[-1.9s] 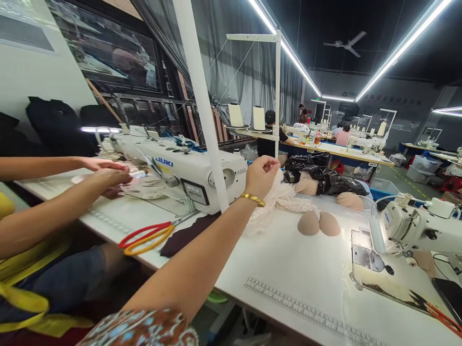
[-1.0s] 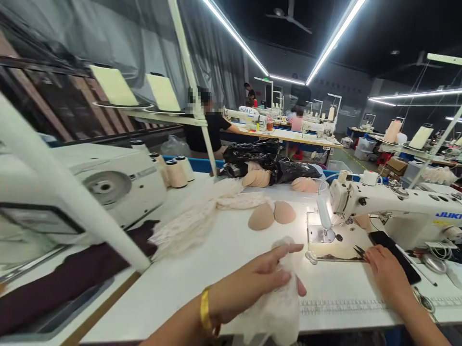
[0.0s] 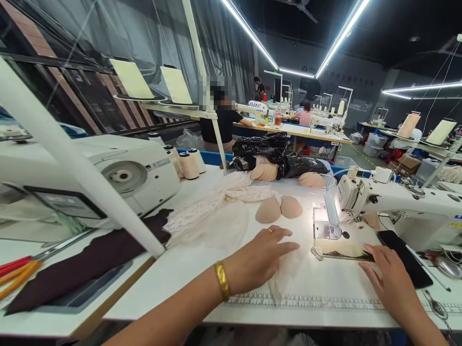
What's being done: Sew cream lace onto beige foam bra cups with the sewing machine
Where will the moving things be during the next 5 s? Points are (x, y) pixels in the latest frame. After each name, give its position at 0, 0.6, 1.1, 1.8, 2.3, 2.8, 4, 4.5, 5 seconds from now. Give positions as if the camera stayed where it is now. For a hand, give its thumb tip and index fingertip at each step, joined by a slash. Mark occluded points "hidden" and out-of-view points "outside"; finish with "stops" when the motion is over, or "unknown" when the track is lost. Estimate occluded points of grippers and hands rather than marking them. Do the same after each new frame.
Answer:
cream lace piece with sheer lining: (290, 271) (312, 279) (300, 286) (297, 269) (301, 269) (302, 282) (293, 227) (293, 227) (295, 221)
orange-handled thread snips: (372, 257) (383, 261) stops
beige foam bra cup: (268, 210) (268, 210) (268, 210) (270, 210) (294, 259) (299, 272) (299, 231) (299, 231) (302, 226)
left hand: (272, 260)/(296, 251) (303, 244)/(305, 246) (318, 263)/(309, 262) (267, 215)/(271, 218) (296, 237)/(295, 235) (312, 269)/(316, 254) (311, 244)/(312, 252) (312, 244)/(314, 251) (319, 243)/(322, 245)
right hand: (362, 263)/(363, 247) (320, 258)/(319, 260) (321, 264)/(315, 257) (313, 253)/(313, 250) (322, 240)/(315, 249) (322, 256)/(322, 262) (340, 249)/(324, 252) (339, 249)/(325, 250) (336, 246)/(326, 245)

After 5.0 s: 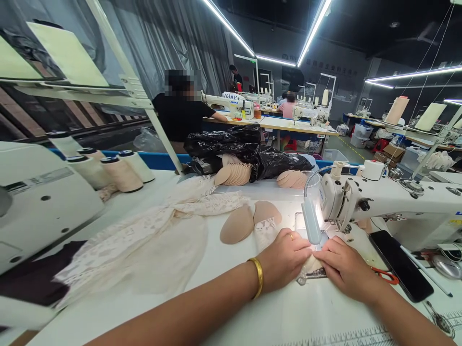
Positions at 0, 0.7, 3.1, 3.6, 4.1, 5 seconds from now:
cream lace piece with sheer lining: (273, 235) (282, 224) (284, 294) (308, 310) (318, 294) (319, 282)
beige foam bra cup: (282, 240) (291, 232) (292, 313) (312, 275) (316, 267) (318, 258)
left hand: (304, 260)/(308, 261) (308, 246)/(309, 251) (285, 280)/(292, 270) (298, 316)/(301, 336) (302, 286)/(303, 296) (303, 267)/(305, 276)

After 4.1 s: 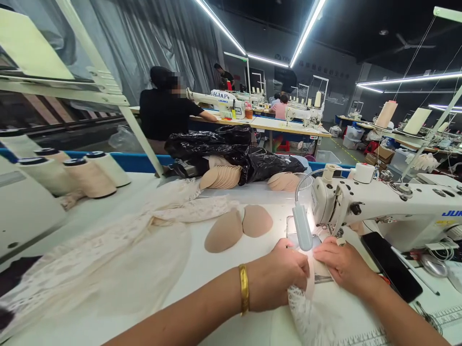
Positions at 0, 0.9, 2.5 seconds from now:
cream lace piece with sheer lining: (310, 303) (312, 289) (312, 252)
beige foam bra cup: (309, 274) (310, 264) (312, 252)
left hand: (294, 295)/(295, 306) (295, 274)/(297, 283) (302, 259)/(305, 266)

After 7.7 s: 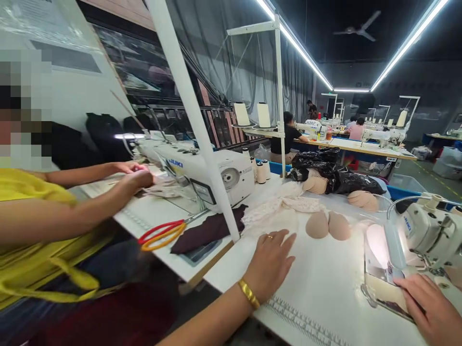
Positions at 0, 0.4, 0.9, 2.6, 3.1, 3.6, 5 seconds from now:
cream lace piece with sheer lining: (300, 269) (341, 293) (347, 300) (352, 240) (360, 304) (352, 340) (371, 256)
beige foam bra cup: (339, 226) (339, 226) (339, 226) (335, 231) (347, 294) (339, 335) (360, 261)
left hand: (291, 257)/(298, 249) (306, 302)/(309, 320) (325, 293)/(335, 271) unknown
right hand: (405, 295)/(395, 286) (384, 306)/(368, 293) (360, 285)/(355, 290) (357, 267)/(356, 261) (385, 266)/(369, 269) (378, 315)/(368, 296) (449, 322)/(423, 297)

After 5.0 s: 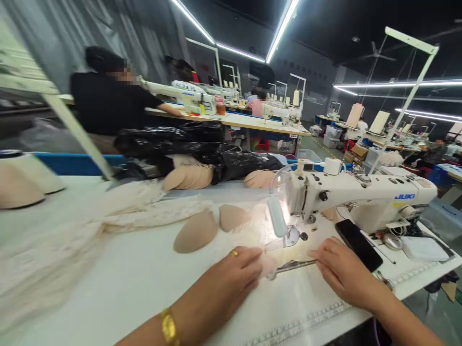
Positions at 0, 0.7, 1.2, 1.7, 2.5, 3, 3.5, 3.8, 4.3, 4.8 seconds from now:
cream lace piece with sheer lining: (261, 245) (250, 245) hidden hidden (252, 252) (249, 242) (249, 243) (258, 226) (261, 222) (260, 221)
beige foam bra cup: (260, 252) (254, 251) hidden hidden (256, 258) (257, 250) (257, 249) (264, 234) (267, 229) (267, 228)
right hand: (323, 258)/(308, 252) (296, 271)/(279, 271) (378, 260)/(360, 248) (371, 267)/(356, 253) (290, 268)/(276, 274) (295, 269)/(279, 274) (294, 267)/(273, 269) (297, 258)/(282, 261) (300, 253)/(285, 256) (299, 251)/(289, 259)

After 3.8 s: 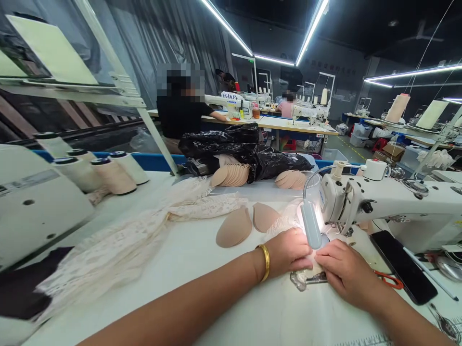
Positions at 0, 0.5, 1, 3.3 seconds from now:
cream lace piece with sheer lining: (289, 226) (292, 222) (291, 221) (268, 334)
beige foam bra cup: (295, 235) (297, 230) (297, 229) (279, 341)
left hand: (314, 263)/(301, 262) (315, 258)/(306, 255) (313, 254)/(306, 254) outside/(289, 296)
right hand: (329, 267)/(313, 268) (331, 261)/(316, 262) (331, 259)/(320, 266) (313, 313)/(311, 264)

